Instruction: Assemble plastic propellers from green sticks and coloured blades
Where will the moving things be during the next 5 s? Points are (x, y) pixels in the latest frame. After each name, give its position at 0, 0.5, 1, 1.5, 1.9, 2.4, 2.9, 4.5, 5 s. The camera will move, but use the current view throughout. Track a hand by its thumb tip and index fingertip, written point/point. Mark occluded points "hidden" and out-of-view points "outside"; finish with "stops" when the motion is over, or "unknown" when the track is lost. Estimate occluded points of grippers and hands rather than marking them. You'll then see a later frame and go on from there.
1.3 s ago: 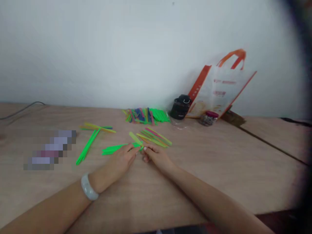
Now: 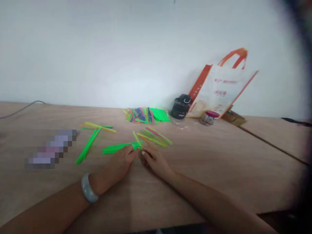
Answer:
yellow propeller blade: (141, 147) (140, 146) (116, 129) (100, 128) (99, 127) (100, 128) (100, 128) hidden hidden
green plastic stick: (136, 149) (136, 149) (111, 131) (100, 131) (98, 132) hidden hidden hidden hidden
yellow propeller blade: hidden hidden (151, 140) (151, 140) (151, 140) (151, 140) (151, 141) (141, 146) (140, 146)
left hand: (130, 156)/(139, 151) (129, 155)/(139, 152) (110, 139)/(115, 133) (99, 134)/(98, 133) (98, 135)/(96, 133) (102, 134)/(97, 133) (130, 155)/(132, 151) (133, 151)/(139, 147) (129, 153)/(138, 148)
right hand: (143, 152)/(136, 151) (142, 153)/(135, 150) (143, 150)/(139, 144) (144, 149)/(139, 147) (146, 148)/(141, 145) (157, 139)/(154, 138) (150, 143)/(149, 143) (143, 147)/(138, 151) (142, 150)/(135, 148)

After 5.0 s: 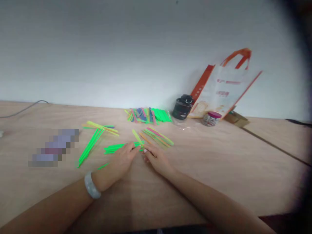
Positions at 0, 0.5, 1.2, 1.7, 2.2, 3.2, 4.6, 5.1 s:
yellow propeller blade: (142, 146) (142, 146) (132, 135) (104, 128) (103, 127) (102, 128) hidden hidden
green plastic stick: (121, 157) (121, 157) (123, 136) (103, 132) (103, 131) hidden hidden hidden
orange propeller blade: hidden hidden (151, 142) (151, 142) (151, 142) (150, 139) (142, 146) (142, 146)
green plastic stick: hidden hidden hidden hidden hidden (125, 152) (137, 148) (138, 148)
left hand: (132, 152)/(140, 147) (131, 153)/(140, 148) (120, 142)/(127, 138) (101, 133)/(101, 133) (104, 133)/(103, 133) (137, 152)/(137, 153) (134, 152)/(140, 149) (134, 152)/(140, 150)
right hand: (145, 150)/(137, 148) (144, 152)/(137, 148) (143, 151)/(138, 147) (145, 153)/(140, 151) (152, 146)/(150, 144) (154, 143)/(150, 141) (145, 152)/(137, 146) (145, 153)/(137, 147)

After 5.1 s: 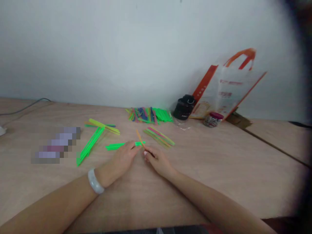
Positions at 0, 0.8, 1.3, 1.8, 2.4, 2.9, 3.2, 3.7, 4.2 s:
orange propeller blade: (143, 145) (142, 145) (109, 124) (103, 127) (104, 127) (104, 127) hidden hidden hidden
green plastic stick: (138, 147) (138, 147) (119, 138) (103, 130) hidden hidden hidden hidden hidden
left hand: (135, 151)/(141, 149) (136, 151)/(141, 149) (109, 129)/(109, 126) (102, 130)/(101, 128) (122, 137)/(121, 136) (132, 150)/(136, 147) (134, 151)/(137, 150) stops
right hand: (146, 152)/(138, 146) (145, 152)/(138, 146) (144, 152)/(139, 148) (144, 151)/(140, 150) (153, 143)/(150, 143) (161, 139)/(159, 136) (160, 139)/(158, 137) (155, 142)/(154, 140) (156, 142)/(155, 142)

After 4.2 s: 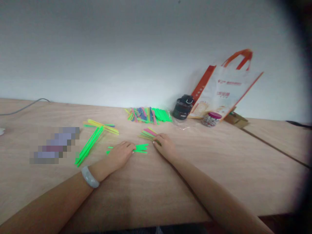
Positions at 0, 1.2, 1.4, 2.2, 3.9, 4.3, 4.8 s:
yellow propeller blade: (154, 140) (148, 141) (147, 143) (143, 145) (114, 126) (103, 126) (104, 127)
green plastic stick: hidden (137, 148) (137, 147) (119, 154) (111, 127) (101, 131) (92, 151)
left hand: (133, 151)/(135, 151) (134, 148)/(138, 147) (134, 149)/(139, 146) (136, 149)/(139, 149) (113, 133)/(117, 127) (98, 131)/(99, 129) (99, 132)/(98, 130)
right hand: (154, 142)/(153, 141) (150, 145)/(146, 144) (149, 146)/(144, 146) (144, 147)/(139, 148) (146, 148)/(141, 142) (146, 148)/(141, 145) (148, 147)/(143, 144)

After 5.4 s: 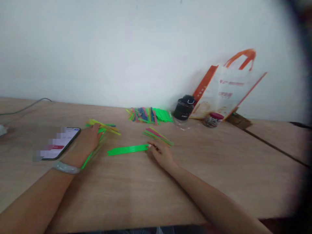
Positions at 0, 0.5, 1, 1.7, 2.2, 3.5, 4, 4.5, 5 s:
green propeller blade: hidden hidden hidden (156, 139) (152, 140) (143, 146) (143, 147) (142, 147) (132, 130)
green plastic stick: hidden hidden hidden (128, 154) (143, 150) (139, 148) (139, 149) (138, 149) (128, 133)
left hand: (101, 132)/(99, 128) (101, 132)/(98, 129) (129, 145)/(131, 142) (139, 158)/(138, 156) (139, 154)/(141, 152) (136, 152)/(140, 152) (134, 151)/(139, 152) (135, 151)/(140, 151) (125, 138)/(129, 135)
right hand: (151, 145)/(146, 143) (152, 144)/(148, 141) (159, 139)/(155, 138) (157, 142)/(155, 140) (155, 143)/(151, 142) (144, 149)/(141, 151) (143, 151)/(138, 149) (144, 152)/(137, 148) (146, 147)/(142, 139)

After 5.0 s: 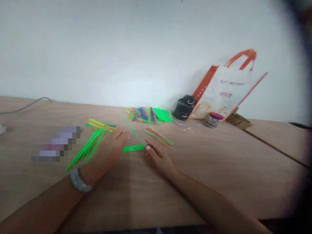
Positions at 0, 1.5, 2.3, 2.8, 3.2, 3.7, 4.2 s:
green plastic stick: (128, 133) (99, 150) stops
orange propeller blade: (158, 138) hidden (157, 138) (149, 145) (150, 141) (144, 145) (142, 147)
green plastic stick: hidden hidden hidden (139, 155) (130, 151) (120, 154) (118, 156)
left hand: (125, 138)/(129, 135) (113, 130)/(114, 128) (135, 154)/(135, 154) (137, 156)/(138, 155) (137, 152)/(140, 151) (136, 150)/(141, 149) (133, 150)/(137, 152)
right hand: (147, 148)/(143, 139) (160, 136)/(158, 135) (158, 140)/(157, 143) (152, 147)/(152, 149) (153, 146)/(151, 146) (147, 149)/(142, 148) (144, 151)/(137, 148)

